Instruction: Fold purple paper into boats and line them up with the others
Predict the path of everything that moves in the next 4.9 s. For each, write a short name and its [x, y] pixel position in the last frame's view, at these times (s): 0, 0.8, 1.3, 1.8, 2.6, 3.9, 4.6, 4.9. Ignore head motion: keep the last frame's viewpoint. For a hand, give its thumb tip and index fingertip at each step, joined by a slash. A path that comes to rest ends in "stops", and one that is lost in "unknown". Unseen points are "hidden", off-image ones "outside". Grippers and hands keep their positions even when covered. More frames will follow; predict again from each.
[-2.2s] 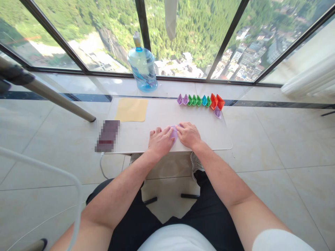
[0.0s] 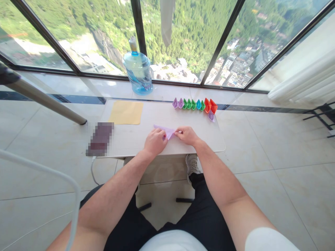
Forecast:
right hand: [175, 134]/[174, 135] [174, 131]/[174, 132] [173, 131]/[173, 132] [173, 131]/[173, 132] [172, 133]/[179, 129] [173, 131]/[171, 130] stops

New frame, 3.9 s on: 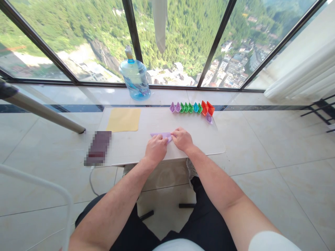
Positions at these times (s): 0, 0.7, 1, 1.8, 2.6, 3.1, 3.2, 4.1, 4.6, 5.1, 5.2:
purple origami paper: [165, 136] [165, 136] [165, 136] [165, 137] [166, 138] [165, 138] [166, 139] [165, 143] stops
left hand: [167, 141]/[168, 142] [167, 141]/[168, 142] [167, 141]/[167, 142] [162, 141]/[168, 140] [161, 140]/[164, 134] [161, 141]/[161, 135] [161, 141]/[161, 135] [160, 138]/[162, 137] stops
right hand: [172, 135]/[170, 135] [171, 136]/[168, 135] [170, 136]/[168, 135] [166, 142]/[168, 135] [170, 136]/[169, 132] stops

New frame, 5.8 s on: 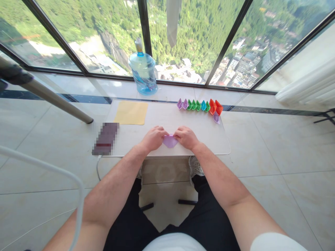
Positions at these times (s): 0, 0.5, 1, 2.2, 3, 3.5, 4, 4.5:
purple origami paper: [170, 142] [171, 142] [171, 142] [172, 142] [177, 138] [176, 138] [173, 137] [173, 136]
left hand: [164, 136]/[170, 137] [164, 138]/[169, 139] [165, 141]/[172, 137] [166, 141]/[167, 139] [164, 141]/[158, 138] [178, 147]/[174, 134] [170, 139]/[173, 132] [169, 139]/[172, 133]
right hand: [174, 136]/[173, 138] [176, 137]/[175, 139] [176, 139]/[174, 139] [181, 143]/[177, 140] [180, 145]/[185, 139] [183, 144]/[186, 137] [178, 134]/[179, 132] [178, 137]/[177, 135]

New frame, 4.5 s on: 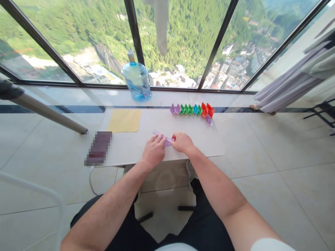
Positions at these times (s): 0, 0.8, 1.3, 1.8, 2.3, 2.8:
purple origami paper: [167, 141] [166, 142] [162, 136] [162, 139] [166, 141] [166, 138]
left hand: [163, 145]/[166, 138] [168, 146]/[166, 138] [159, 134]/[160, 136] [159, 133]/[155, 134] [161, 137]/[158, 136] [159, 135]/[158, 133]
right hand: [172, 142]/[172, 140] [172, 141]/[172, 142] [166, 138]/[167, 130] [169, 135]/[172, 138] [171, 136]/[170, 135] [174, 134]/[171, 130]

